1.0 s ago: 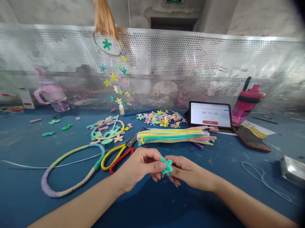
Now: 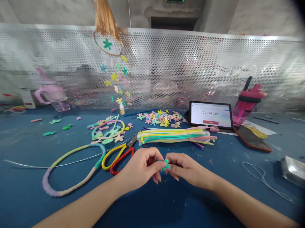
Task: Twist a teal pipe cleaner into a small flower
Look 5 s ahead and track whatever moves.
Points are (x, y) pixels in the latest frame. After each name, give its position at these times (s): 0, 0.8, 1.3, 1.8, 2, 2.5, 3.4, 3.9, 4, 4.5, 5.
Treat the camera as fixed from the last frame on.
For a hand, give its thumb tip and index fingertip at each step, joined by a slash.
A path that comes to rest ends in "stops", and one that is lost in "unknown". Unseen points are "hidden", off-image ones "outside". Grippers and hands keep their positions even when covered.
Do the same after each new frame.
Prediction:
left hand: (170, 165)/(163, 167) (166, 169)/(161, 172) (165, 165)/(162, 170) (171, 162)/(164, 165) (171, 165)/(165, 168) (165, 160)/(161, 158) (163, 154)/(164, 157) (160, 158)/(162, 161) (161, 159)/(162, 162) (163, 156)/(162, 159) (162, 158)/(158, 160)
right hand: (165, 168)/(170, 173) (168, 164)/(172, 169) (168, 168)/(171, 174) (175, 146)/(174, 163) (165, 163)/(169, 173) (167, 157)/(173, 168) (170, 158)/(175, 171) (163, 167)/(166, 174) (164, 166)/(167, 174) (166, 164)/(171, 175) (165, 168)/(164, 178)

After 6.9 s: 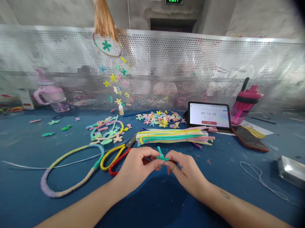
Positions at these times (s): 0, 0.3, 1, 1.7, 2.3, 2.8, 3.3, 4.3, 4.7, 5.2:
teal pipe cleaner flower: (163, 158) (163, 157) (164, 161) (163, 158) (164, 163) (164, 164) (165, 161) (160, 155) stops
left hand: (164, 162)/(162, 162) (164, 158)/(162, 158) (165, 161)/(162, 161) (167, 160)/(164, 159) (170, 167)/(165, 168) (171, 168)/(166, 168) (170, 164)/(166, 164) (162, 155)/(158, 158) stops
right hand: (166, 161)/(168, 171) (169, 154)/(166, 156) (168, 161)/(168, 164) (164, 162)/(167, 167) (168, 156)/(163, 155) (167, 161)/(166, 161) (172, 152)/(167, 153) (165, 160)/(163, 167) (162, 166)/(161, 178) (168, 162)/(164, 170)

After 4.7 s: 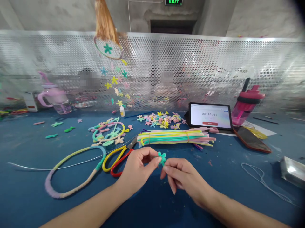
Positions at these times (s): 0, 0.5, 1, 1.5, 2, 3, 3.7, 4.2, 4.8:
teal pipe cleaner flower: (162, 158) (162, 158) (165, 165) (166, 162) (165, 164) (163, 157) (165, 162) (167, 166) (163, 161)
left hand: (162, 158)/(159, 162) (162, 156)/(159, 160) (168, 168)/(164, 170) (168, 164)/(167, 165) (168, 168)/(166, 174) (167, 161)/(163, 163) (168, 166)/(165, 171) (168, 169)/(167, 173) (168, 167)/(163, 168)
right hand: (163, 168)/(162, 180) (169, 164)/(165, 171) (166, 164)/(168, 164) (168, 159)/(171, 162) (166, 160)/(171, 164) (171, 157)/(172, 151) (169, 158)/(170, 163) (167, 163)/(171, 167) (166, 162)/(168, 163)

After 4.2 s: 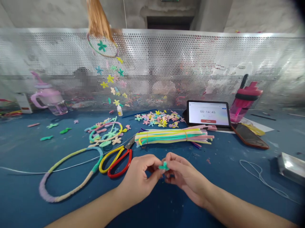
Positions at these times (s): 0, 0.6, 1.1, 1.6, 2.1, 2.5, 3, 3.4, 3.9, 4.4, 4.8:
teal pipe cleaner flower: (164, 167) (160, 162) (161, 164) (160, 163) (161, 158) (159, 159) (159, 164) (163, 162) (161, 158) stops
left hand: (165, 170)/(164, 173) (165, 167)/(161, 169) (163, 168)/(162, 173) (166, 167)/(161, 173) (164, 160)/(163, 162) (164, 163)/(159, 170) (166, 169)/(159, 175) (164, 163)/(162, 171) (165, 169)/(155, 164) (162, 168)/(158, 171) (159, 167)/(155, 165)

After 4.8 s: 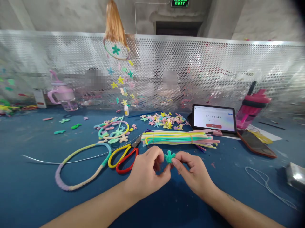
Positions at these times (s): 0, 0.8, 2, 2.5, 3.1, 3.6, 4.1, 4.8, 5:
teal pipe cleaner flower: (170, 156) (170, 156) (169, 159) (171, 161) (170, 163) (168, 159) stops
left hand: (167, 166)/(163, 164) (167, 165)/(171, 167) (171, 157)/(167, 158) (172, 160)/(168, 160) (172, 161)/(170, 164) (171, 158)/(166, 165) (172, 161)/(168, 167) (167, 166)/(169, 168) (166, 169)/(169, 172)
right hand: (173, 160)/(176, 171) (173, 159)/(175, 170) (176, 158)/(173, 158) (178, 159)/(175, 161) (175, 159)/(173, 161) (174, 162)/(172, 163) (175, 167)/(175, 171) (170, 164)/(173, 169) (170, 163)/(172, 171)

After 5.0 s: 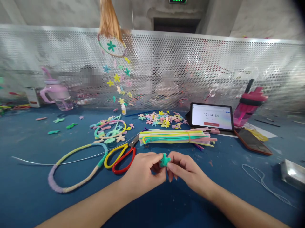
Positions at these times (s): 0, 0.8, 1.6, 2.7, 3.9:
left hand: (163, 169)/(166, 172) (163, 169)/(165, 173) (162, 170)/(163, 175) (163, 168)/(165, 173) (169, 157)/(166, 159)
right hand: (167, 163)/(169, 171) (167, 162)/(168, 175) (166, 164)/(166, 176) (166, 164)/(166, 177) (171, 156)/(171, 165)

